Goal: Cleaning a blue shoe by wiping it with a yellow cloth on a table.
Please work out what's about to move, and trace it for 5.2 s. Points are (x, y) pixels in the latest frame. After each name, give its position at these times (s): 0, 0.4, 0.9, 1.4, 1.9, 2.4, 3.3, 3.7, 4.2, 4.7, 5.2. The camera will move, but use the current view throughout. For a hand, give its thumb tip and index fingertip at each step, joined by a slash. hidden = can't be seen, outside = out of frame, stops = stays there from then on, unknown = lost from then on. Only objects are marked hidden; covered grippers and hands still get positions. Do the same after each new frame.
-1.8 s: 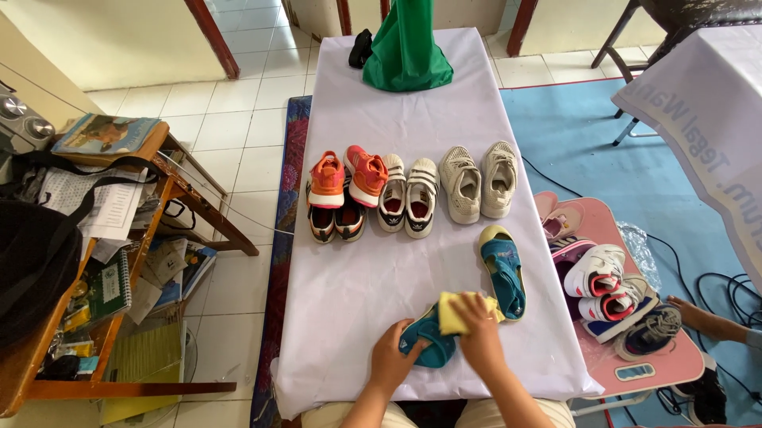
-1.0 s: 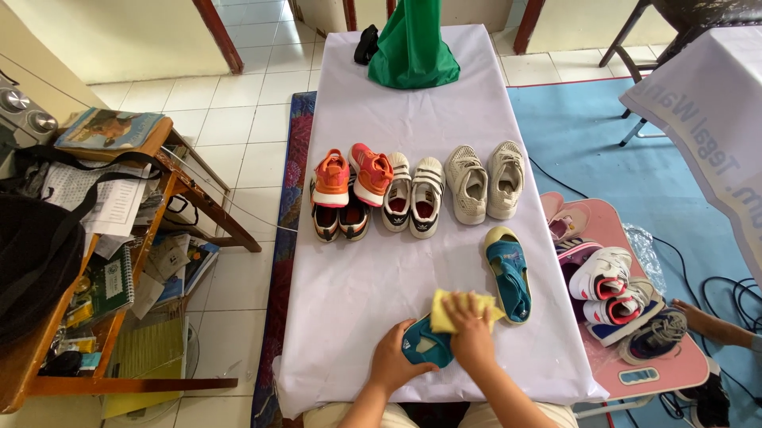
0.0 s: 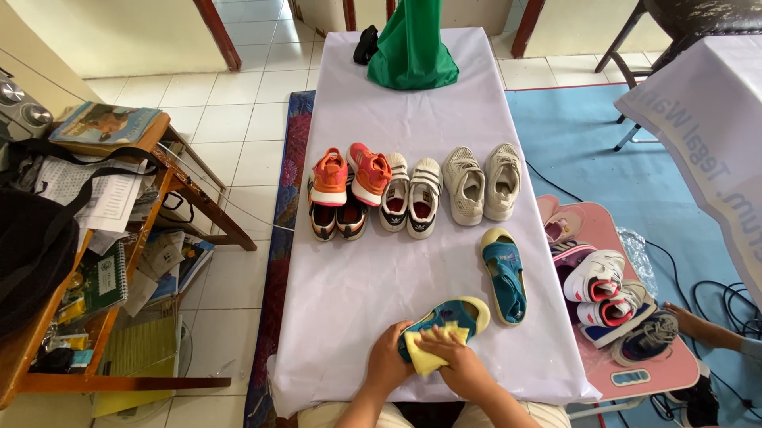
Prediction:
blue strap shoe with pale yellow sole: (445, 321) (437, 332) (444, 324) (444, 321) (443, 322) (444, 318) (441, 323) (432, 334) (433, 332) (439, 320) (429, 334)
yellow cloth: (431, 348) (465, 307) (437, 347) (439, 346) (447, 352) (435, 342) (433, 362) (442, 320) (457, 303) (426, 353) (439, 318)
right hand: (449, 367)/(415, 342) (474, 331)/(459, 294) (454, 357)/(437, 329) (459, 371)/(423, 336) (460, 374)/(434, 341) (451, 364)/(419, 333) (456, 366)/(428, 346) (455, 342)/(427, 310) (466, 327)/(450, 291) (444, 360)/(414, 341) (453, 341)/(421, 311)

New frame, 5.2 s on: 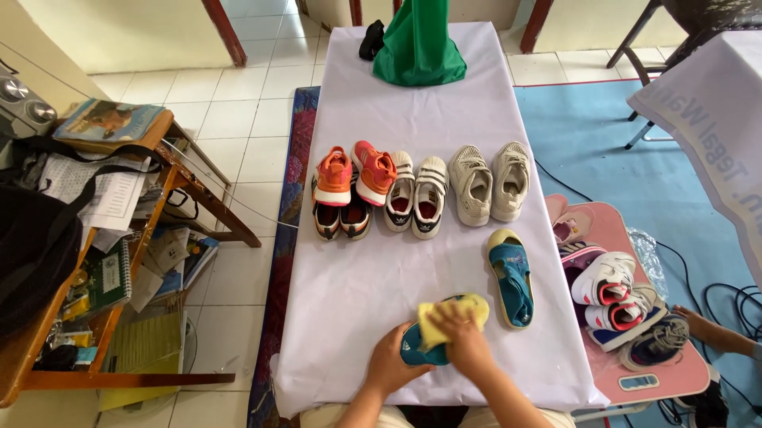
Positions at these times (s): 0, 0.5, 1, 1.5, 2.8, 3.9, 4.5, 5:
blue strap shoe with pale yellow sole: (433, 336) (440, 331) (446, 319) (439, 333) (435, 338) (445, 336) stops
yellow cloth: (444, 320) (468, 305) (443, 339) (471, 308) (458, 312) (472, 356) (464, 352) (463, 349)
right hand: (458, 343)/(426, 312) (485, 330)/(468, 294) (459, 360)/(425, 331) (484, 330)/(459, 295) (464, 335)/(441, 303) (475, 373)/(469, 345) (469, 373)/(461, 341) (468, 368)/(460, 337)

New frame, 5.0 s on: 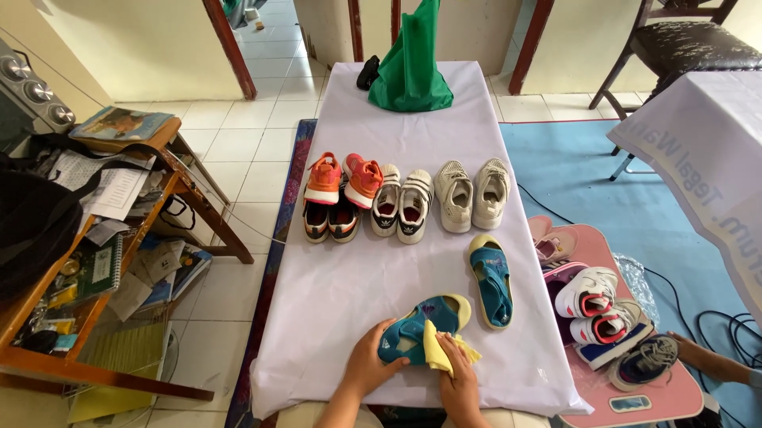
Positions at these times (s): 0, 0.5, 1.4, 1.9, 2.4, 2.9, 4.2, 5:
yellow cloth: (441, 348) (467, 346) (453, 325) (415, 349) (409, 354) (450, 336) (458, 330) (441, 338)
left hand: (412, 359)/(395, 320) (395, 343)/(383, 317) (388, 352)/(401, 331) stops
right hand: (445, 368)/(437, 336) (470, 367)/(474, 340) (455, 353)/(439, 317) (417, 381)/(400, 340) (415, 382)/(395, 343) (450, 367)/(436, 325) (456, 359)/(451, 320) (446, 372)/(428, 329)

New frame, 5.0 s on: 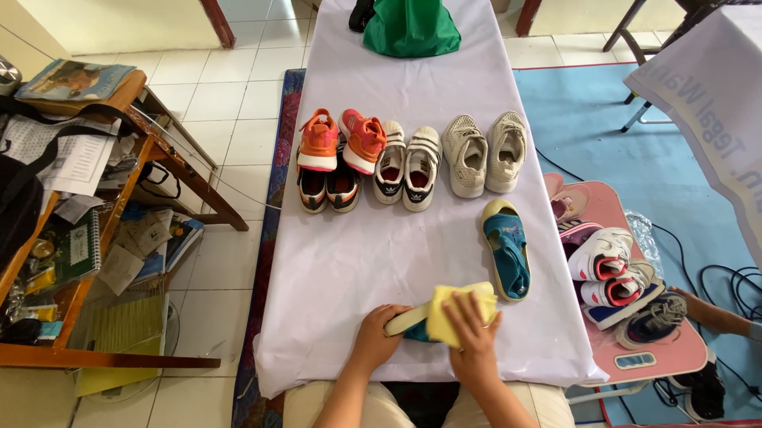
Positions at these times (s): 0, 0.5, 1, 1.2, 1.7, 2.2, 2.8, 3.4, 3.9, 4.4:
blue strap shoe with pale yellow sole: (426, 316) (427, 313) (425, 314) (443, 305) (431, 324) (453, 309) (455, 311) (441, 323) (461, 309) (415, 326)
yellow cloth: (455, 314) (454, 322) (450, 318) (417, 345) (463, 307) (428, 326) (420, 335) (476, 312) (437, 328) (448, 321)
right hand: (460, 347)/(442, 306) (463, 349)/(450, 311) (456, 347)/(440, 305) (434, 363)/(406, 335) (467, 330)/(450, 300) (440, 349)/(417, 316) (430, 355)/(409, 324) (473, 336)/(475, 299) (454, 357)/(431, 314) (455, 350)/(435, 309)

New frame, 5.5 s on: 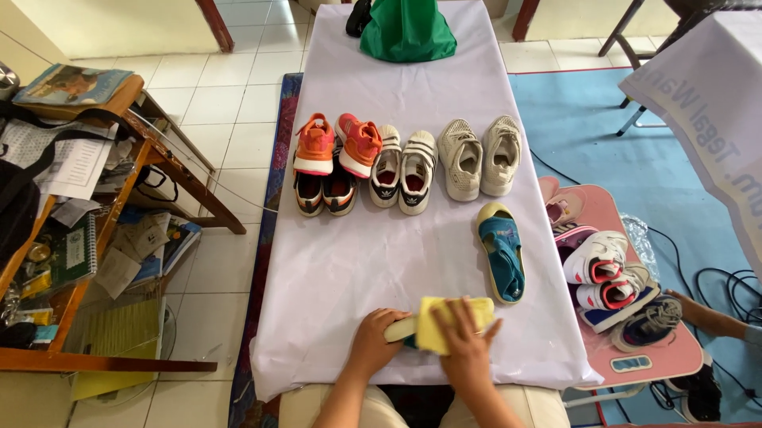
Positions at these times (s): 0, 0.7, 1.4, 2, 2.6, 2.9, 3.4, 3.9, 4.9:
blue strap shoe with pale yellow sole: (413, 328) (462, 310) (459, 312) (427, 326) (431, 325) (444, 318) (442, 315) (432, 318) (436, 319)
yellow cloth: (448, 322) (424, 333) (420, 334) (461, 317) (466, 312) (431, 315) (445, 294) (436, 298) (436, 299)
left hand: (401, 337)/(410, 317) (399, 339)/(406, 324) (397, 334)/(404, 326) (402, 336)/(411, 316) (402, 337)/(412, 317) (402, 342)/(401, 311) (420, 339)/(417, 308) outside (381, 316)/(369, 281)
right hand: (455, 352)/(435, 310) (433, 359)/(411, 320) (430, 358)/(408, 323) (462, 344)/(453, 304) (465, 340)/(457, 302) (435, 335)/(419, 312) (421, 319)/(413, 303) (419, 304)/(415, 299) (426, 317)/(415, 303)

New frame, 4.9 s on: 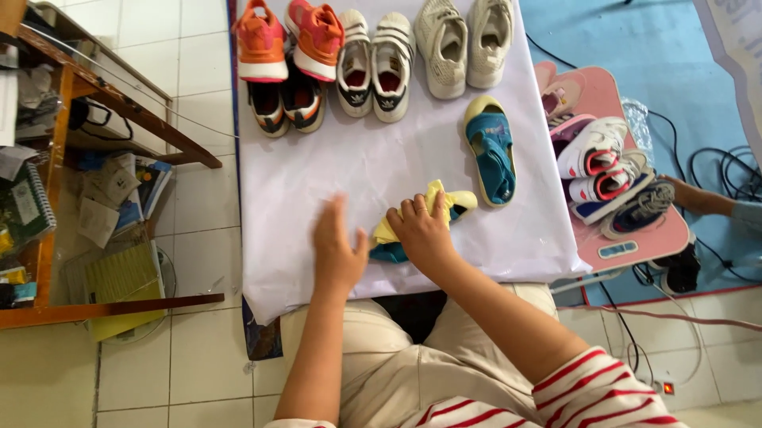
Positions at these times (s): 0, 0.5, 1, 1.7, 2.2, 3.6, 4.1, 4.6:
blue strap shoe with pale yellow sole: (421, 228) (419, 232) (445, 231) (409, 243) (417, 239) (446, 225) (426, 236) (446, 220)
yellow cloth: (420, 208) (456, 212) (404, 256) (441, 233) (452, 228) (405, 249) (464, 220) (411, 244)
left hand: (363, 232)/(345, 197) (388, 249)/(385, 239) (388, 253)/(386, 245) (383, 253)/(382, 243) (386, 252)/(386, 240) (380, 251)/(388, 234) (388, 251)/(394, 236) (387, 251)/(389, 237)
right hand: (412, 228)/(398, 215) (459, 227)/(448, 202) (418, 278)/(386, 249) (451, 255)/(433, 220) (455, 247)/(444, 216) (420, 271)/(391, 240) (463, 244)/(462, 207) (426, 264)/(399, 233)

